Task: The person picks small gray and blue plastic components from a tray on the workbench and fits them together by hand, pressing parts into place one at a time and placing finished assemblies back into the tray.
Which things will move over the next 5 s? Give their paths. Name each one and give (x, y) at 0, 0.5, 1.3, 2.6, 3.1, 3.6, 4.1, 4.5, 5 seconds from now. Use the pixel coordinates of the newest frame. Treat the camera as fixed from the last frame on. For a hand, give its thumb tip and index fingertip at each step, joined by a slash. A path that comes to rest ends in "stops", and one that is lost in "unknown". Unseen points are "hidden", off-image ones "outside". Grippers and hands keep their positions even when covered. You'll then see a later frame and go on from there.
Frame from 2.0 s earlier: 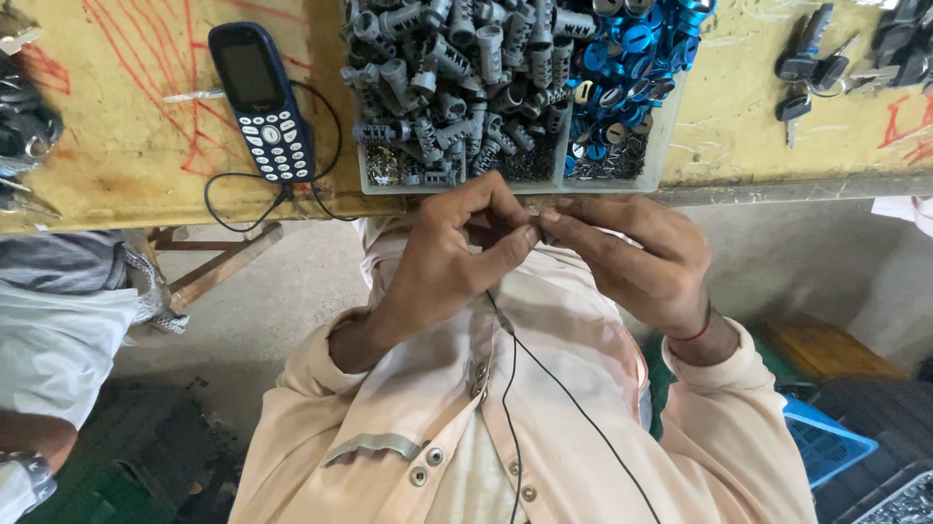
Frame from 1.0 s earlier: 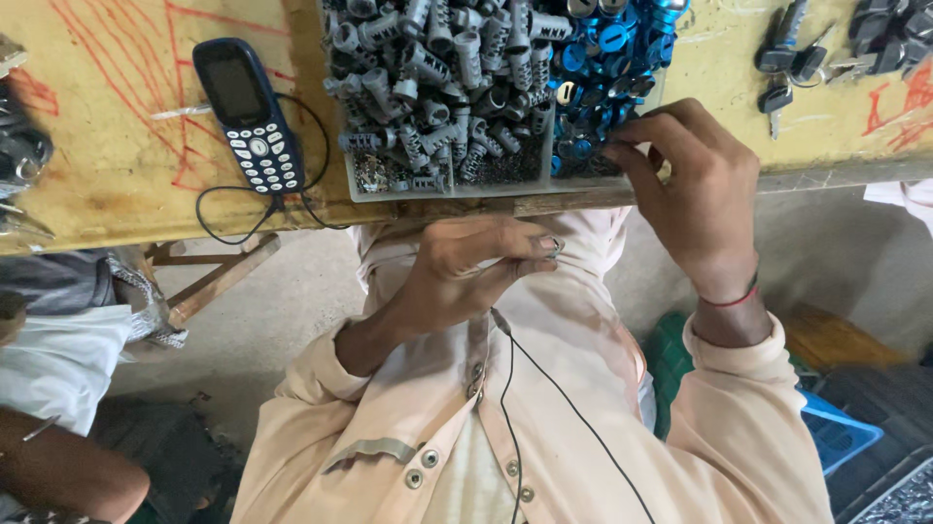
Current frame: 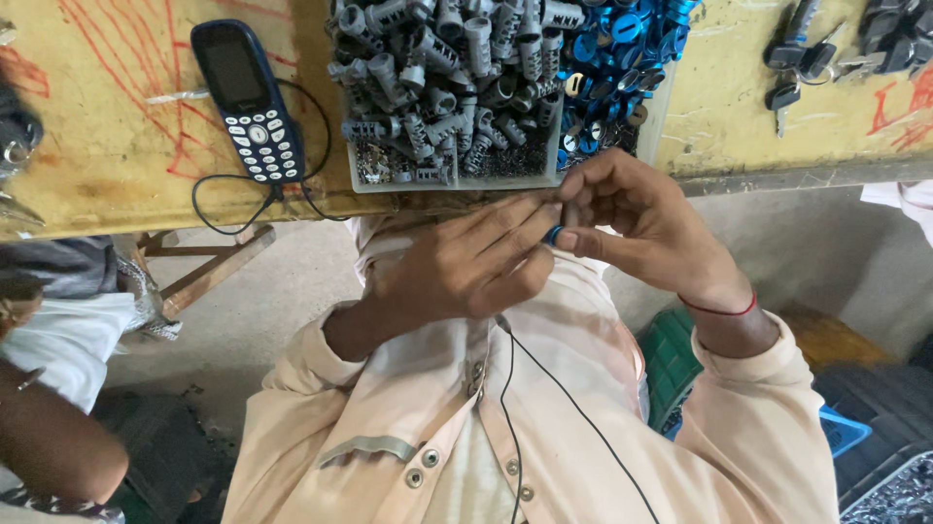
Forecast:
gray slotted lock cylinder: (545, 235) (529, 246) hidden hidden hidden hidden hidden hidden hidden
black keys on a ring with a lock cylinder: (795, 64) (795, 64) (548, 202) hidden hidden hidden hidden hidden hidden
tiny metal shutter piece: hidden hidden hidden hidden hidden (544, 212) (518, 217) (525, 208) (541, 210)
left hand: (534, 254)/(536, 247) (547, 262)/(551, 226) (541, 236)/(539, 211) (388, 184)/(388, 170) (402, 181)/(401, 167) (528, 220)/(540, 198) (513, 220)/(515, 206) (520, 212)/(518, 202) (521, 212)/(534, 200)
right hand: (572, 239)/(570, 197) (726, 152)/(748, 136) (555, 254)/(591, 223) (539, 162)/(543, 147) (560, 154)/(563, 144) (554, 208)/(543, 204) (578, 183)/(579, 163) (624, 157)/(635, 143) (555, 211)/(568, 203)

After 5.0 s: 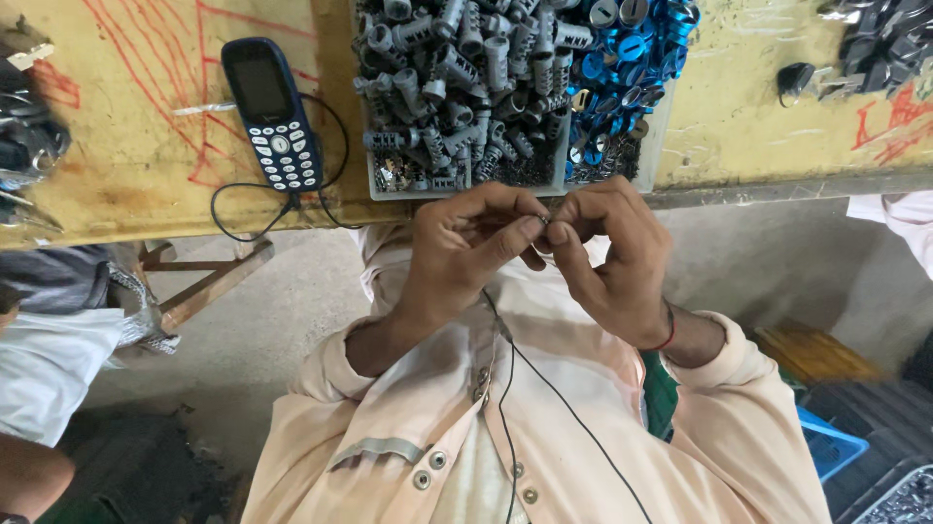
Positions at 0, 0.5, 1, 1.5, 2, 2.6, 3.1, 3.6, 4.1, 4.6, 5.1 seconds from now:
gray slotted lock cylinder: hidden hidden hidden hidden hidden (548, 222) (534, 230) (528, 233) (542, 244) (558, 234) (547, 246)
blue round lock cap: hidden hidden hidden hidden hidden hidden hidden hidden hidden (571, 240) (551, 274)
tiny metal shutter piece: (547, 221) (541, 246) (540, 248) (526, 223) (509, 229) (533, 231) hidden hidden hidden hidden hidden
left hand: (528, 222)/(540, 211) (529, 255)/(538, 242) (530, 254)/(538, 245) (512, 225)/(518, 215) (500, 231)/(505, 223) (525, 239)/(524, 233) (529, 234)/(517, 232) (529, 240)/(517, 234) (533, 257)/(534, 240) (542, 259)/(538, 252) (543, 284)/(564, 249)
right hand: (559, 222)/(572, 214) (551, 253)/(562, 232) unknown

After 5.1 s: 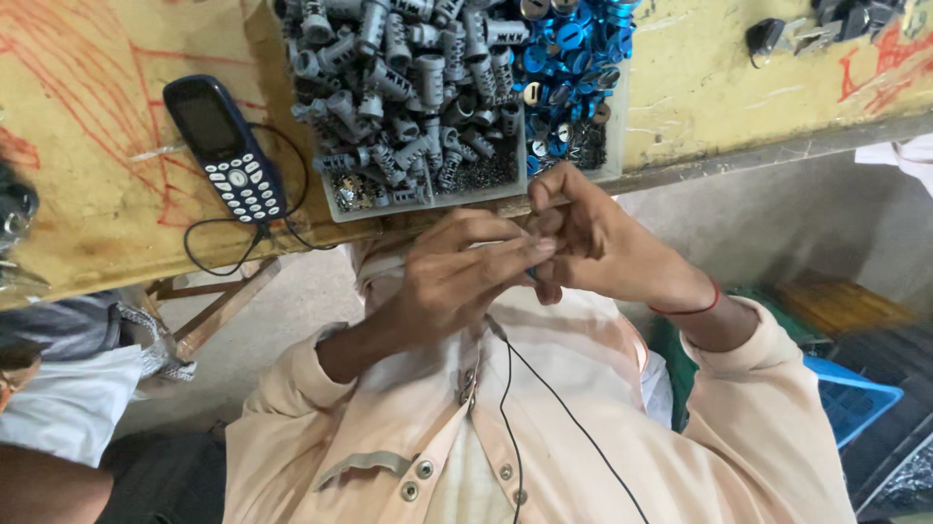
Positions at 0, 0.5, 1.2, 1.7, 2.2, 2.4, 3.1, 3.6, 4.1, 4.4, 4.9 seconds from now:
gray slotted lock cylinder: (527, 242) (518, 256) hidden hidden hidden (702, 53) stops
blue round lock cap: (534, 271) (533, 257) (535, 247) (532, 251) (642, 137) (702, 74) stops
pair of black keys on a ring: (768, 36) (755, 52) (583, 232) (550, 252) (744, 82) (705, 98) stops
tiny metal shutter piece: hidden hidden hidden hidden hidden hidden hidden hidden (516, 204) (510, 198) (516, 224)
left hand: (529, 280)/(541, 246) (536, 269)/(533, 237) (531, 255)/(526, 224) (527, 263)/(528, 232) (420, 208)/(410, 188) (380, 193)/(368, 192) (350, 212)/(358, 204) (418, 216)/(411, 195) (502, 209)/(504, 190) (494, 206)/(498, 183) (507, 235)/(507, 225)
right hand: (542, 272)/(536, 213) (782, 69)/(795, 50) (597, 213)/(594, 197) (562, 254)/(547, 212) (736, 120)/(789, 61) (651, 127)/(653, 107) (533, 170)/(513, 157) (530, 171)/(532, 162) (530, 207)/(528, 196) (522, 200)/(523, 190) (523, 224)/(528, 192)

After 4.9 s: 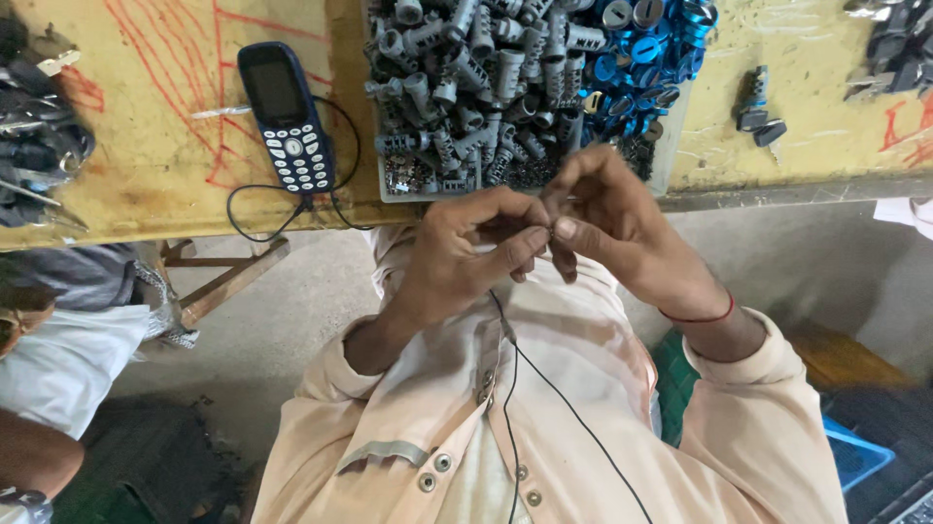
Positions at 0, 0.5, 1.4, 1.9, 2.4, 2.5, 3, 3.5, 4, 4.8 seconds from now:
gray slotted lock cylinder: hidden hidden hidden hidden hidden hidden (571, 222) (565, 231) (541, 232) (550, 248)
tiny metal shutter piece: (550, 229) (558, 246) (558, 223) (560, 241) (549, 262) (548, 256) (547, 254) (545, 243) hidden hidden
left hand: (539, 238)/(540, 229) (550, 252)/(551, 238) (546, 231)/(549, 219) (549, 248)/(550, 231) (536, 269)/(539, 259) (535, 265)/(540, 256) (531, 259)/(540, 246) (535, 250)/(535, 243) (531, 245)/(526, 237) (542, 252)/(525, 243)
right hand: (561, 228)/(570, 197) (641, 166)/(651, 157) (565, 228)/(577, 215) (573, 236)/(575, 228) (585, 203)/(582, 176) (605, 76)/(608, 63) (582, 221)/(572, 192) (567, 234)/(559, 197) (585, 234)/(545, 218) (568, 245)/(553, 233)

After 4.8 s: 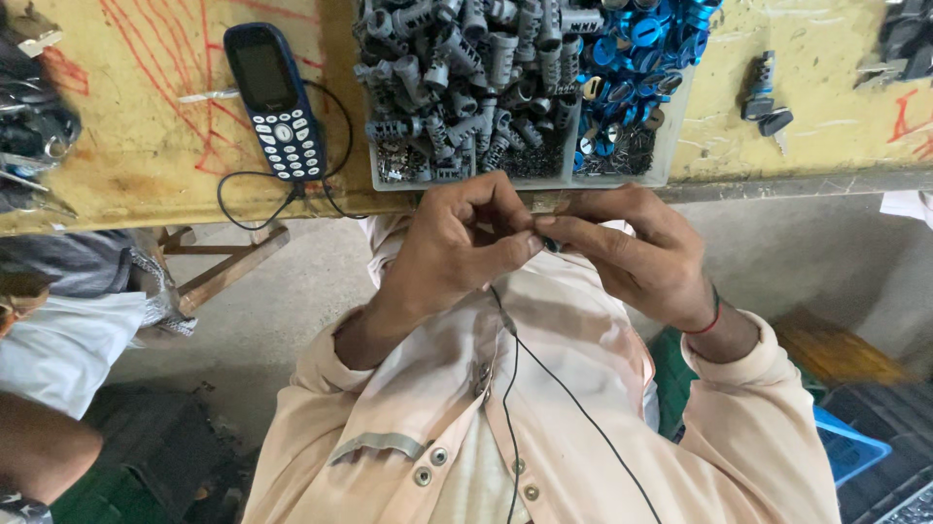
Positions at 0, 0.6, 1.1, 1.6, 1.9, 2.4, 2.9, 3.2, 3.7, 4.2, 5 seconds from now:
gray slotted lock cylinder: (764, 70) (764, 70) (764, 70) (764, 70) (764, 70) (764, 70) (772, 97) (547, 181) (534, 177) (516, 163) (552, 202)
blue round lock cap: (761, 90) (761, 90) (761, 90) (761, 90) (761, 90) (761, 90) (776, 101) (560, 190) (538, 180) (529, 166) (559, 211)
pair of black keys on a ring: (765, 115) (765, 115) (765, 115) (765, 115) (765, 115) (765, 115) (797, 127) (593, 219) (564, 208) (555, 192) (581, 238)
gray slotted lock cylinder: (547, 239) (541, 222) (572, 227) (567, 219) (559, 234) (546, 259) hidden hidden hidden hidden hidden
blue round lock cap: hidden hidden hidden (582, 213) (563, 226) (563, 256) (563, 241) (553, 240) (565, 245) (553, 236) (564, 254)
left hand: (539, 243)/(522, 233) (538, 237)/(534, 214) (558, 246)/(565, 231) (546, 243)/(549, 234) (542, 249)/(554, 221) (557, 270)/(561, 234) (563, 255)/(564, 219) (549, 242)/(552, 210) (556, 260)/(559, 219) (552, 256)/(550, 221) (561, 266)/(563, 254)
right hand: (565, 236)/(550, 223) (584, 200)/(590, 166) (622, 115)/(633, 101) (597, 213)/(591, 202) (574, 230)/(577, 189) (631, 217)/(620, 176) (776, 157)/(806, 133) (566, 233)/(626, 204) (538, 288)/(587, 199) (544, 274)/(582, 205) (600, 237)/(619, 229)

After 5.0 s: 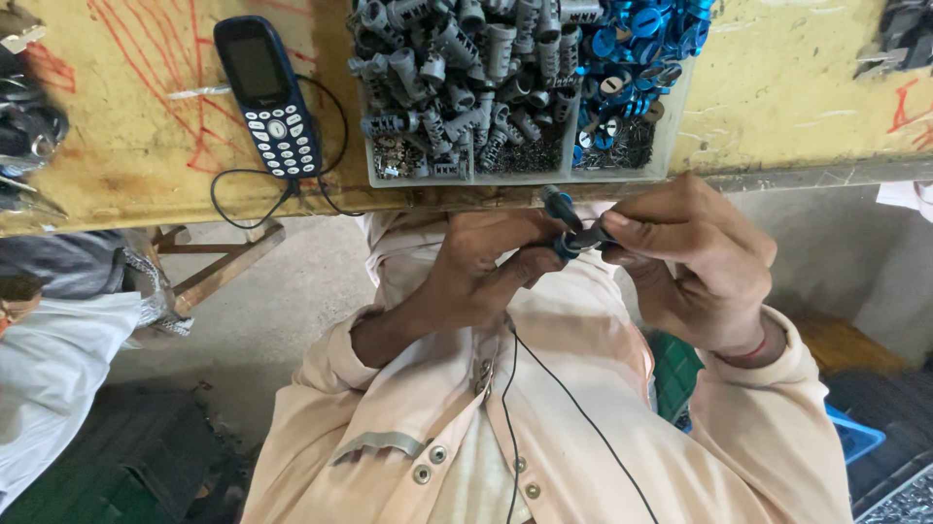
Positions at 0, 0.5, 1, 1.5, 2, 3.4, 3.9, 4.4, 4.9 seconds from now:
pair of black keys on a ring: (580, 233) (564, 197) (550, 181) (562, 177) hidden hidden hidden hidden hidden
blue round lock cap: (563, 249) (553, 219) (542, 203) (557, 209) hidden hidden hidden hidden hidden
tiny metal shutter piece: hidden hidden hidden hidden hidden (557, 169) (542, 171) (520, 166) (524, 168)
left hand: (560, 261)/(561, 249) (545, 236)/(565, 233) (526, 216)/(549, 210) (543, 231)/(566, 236) (419, 176)/(411, 162) (539, 179)/(545, 154) (523, 179)/(530, 160) (508, 170)/(507, 151) (512, 174)/(508, 157)
right hand: (599, 232)/(619, 223) (535, 247)/(597, 206) (531, 227)/(578, 194) (559, 254)/(590, 174) (591, 200)/(607, 155) (584, 167)/(572, 169) (556, 170)/(560, 161) (540, 168)/(539, 152) (544, 170)/(540, 160)

